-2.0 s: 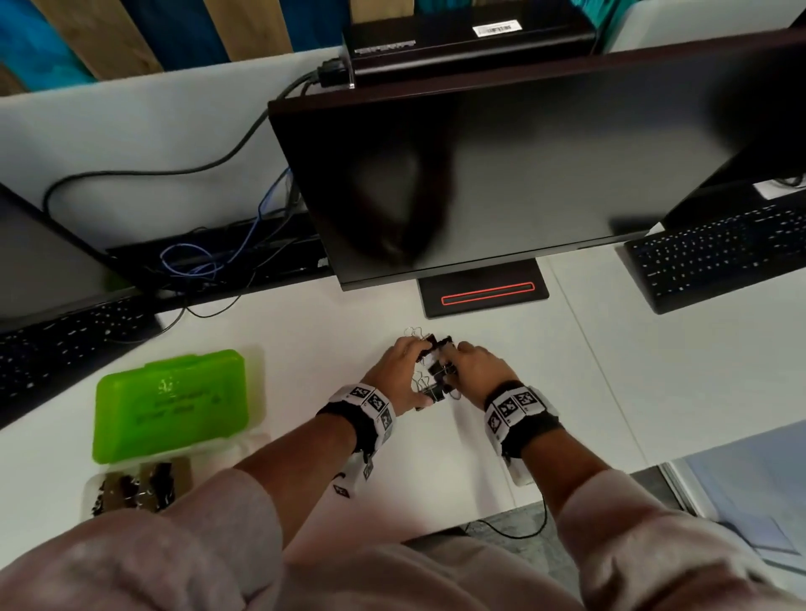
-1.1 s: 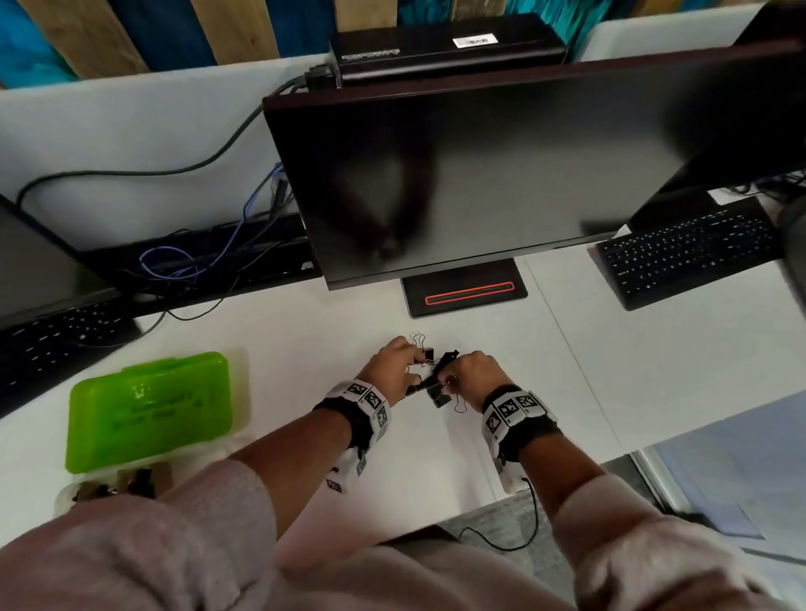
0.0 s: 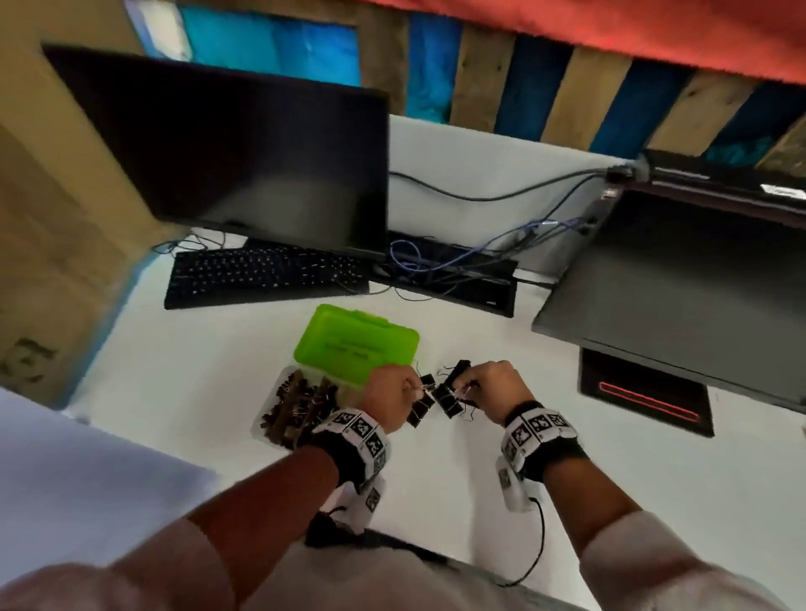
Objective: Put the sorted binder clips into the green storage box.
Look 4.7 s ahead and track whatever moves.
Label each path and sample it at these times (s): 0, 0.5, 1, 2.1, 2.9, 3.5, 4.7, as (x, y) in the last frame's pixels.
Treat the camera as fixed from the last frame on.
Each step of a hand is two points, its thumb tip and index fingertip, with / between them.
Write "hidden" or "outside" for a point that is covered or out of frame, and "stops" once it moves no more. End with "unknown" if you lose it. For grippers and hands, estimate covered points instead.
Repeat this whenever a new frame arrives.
bunch of black binder clips: (421, 402) (367, 452) stops
bunch of black binder clips: (451, 391) (377, 408) (368, 425) (370, 422) hidden hidden (353, 421)
left hand: (416, 391)/(420, 393) (358, 435)/(359, 429) (349, 432)/(347, 418) (350, 409)/(358, 406) (338, 405)/(354, 400) (331, 399)/(347, 398) (325, 422)/(343, 418)
right hand: (463, 398)/(454, 392) (379, 397)/(367, 401) (353, 396)/(359, 406) (391, 410)/(373, 404) (348, 434)/(338, 440) (347, 442)/(337, 438) (377, 421)/(356, 434)

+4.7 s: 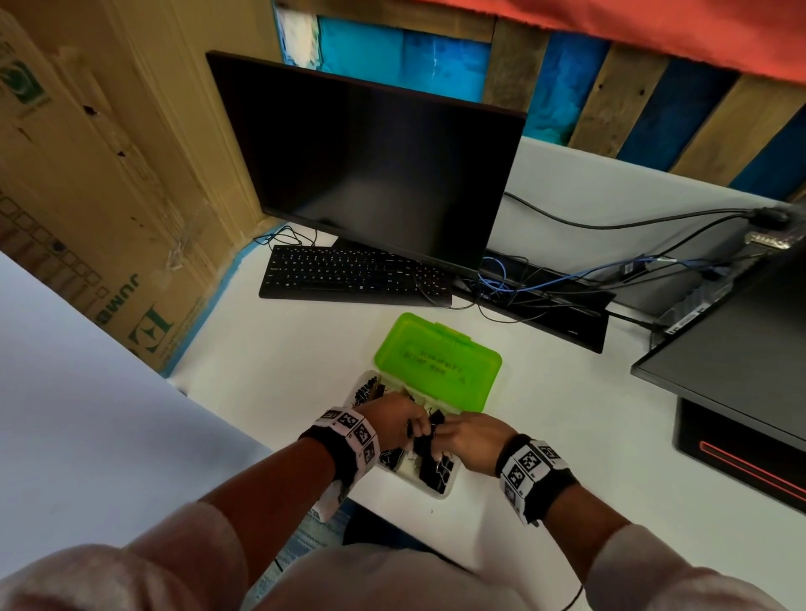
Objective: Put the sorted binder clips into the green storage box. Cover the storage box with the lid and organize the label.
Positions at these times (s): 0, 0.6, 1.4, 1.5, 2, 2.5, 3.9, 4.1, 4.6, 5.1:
green-lidded storage box: (428, 384) (428, 384) (427, 391) (427, 390) (411, 402) (404, 436) (432, 391) (431, 390) (430, 382) (441, 380)
left hand: (403, 434)/(421, 433) (411, 421)/(429, 419) (383, 350)/(381, 332) (387, 349)/(380, 336) (352, 322)/(378, 340) (360, 413)/(340, 428) (395, 387)/(396, 424) (402, 394)/(398, 422) (411, 397)/(394, 427) (424, 421)/(431, 378)
right hand: (456, 443)/(433, 452) (421, 457)/(428, 452) (480, 402)/(505, 395) (472, 386)/(498, 394) (509, 382)/(479, 389) (457, 448)/(466, 420) (439, 457)/(425, 423) (434, 437)/(425, 418) (447, 433)/(431, 403) (485, 394)/(495, 423)

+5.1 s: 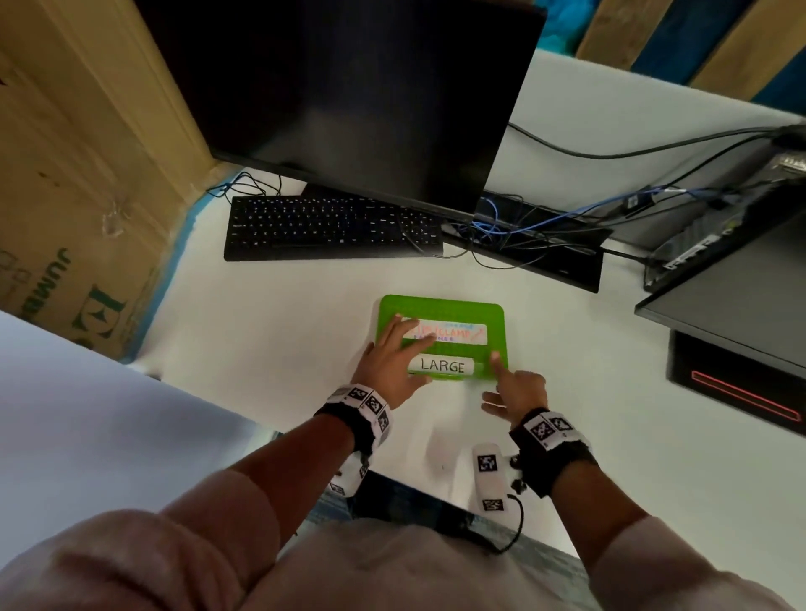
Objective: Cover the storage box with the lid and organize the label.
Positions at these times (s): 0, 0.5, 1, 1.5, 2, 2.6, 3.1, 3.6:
left hand: (428, 381)/(431, 337) (422, 381)/(432, 337) (433, 381)/(434, 337) (427, 387)/(427, 348) (428, 388)/(430, 347) (427, 376)/(436, 335) (423, 383)/(433, 345) (501, 391)/(494, 361)
right hand: (490, 349)/(499, 375) (452, 354)/(447, 368) (445, 356)/(483, 375) (461, 402)/(456, 366) (460, 401)/(456, 364) (469, 384)/(463, 350) (474, 409)/(468, 374) (525, 401)/(512, 381)

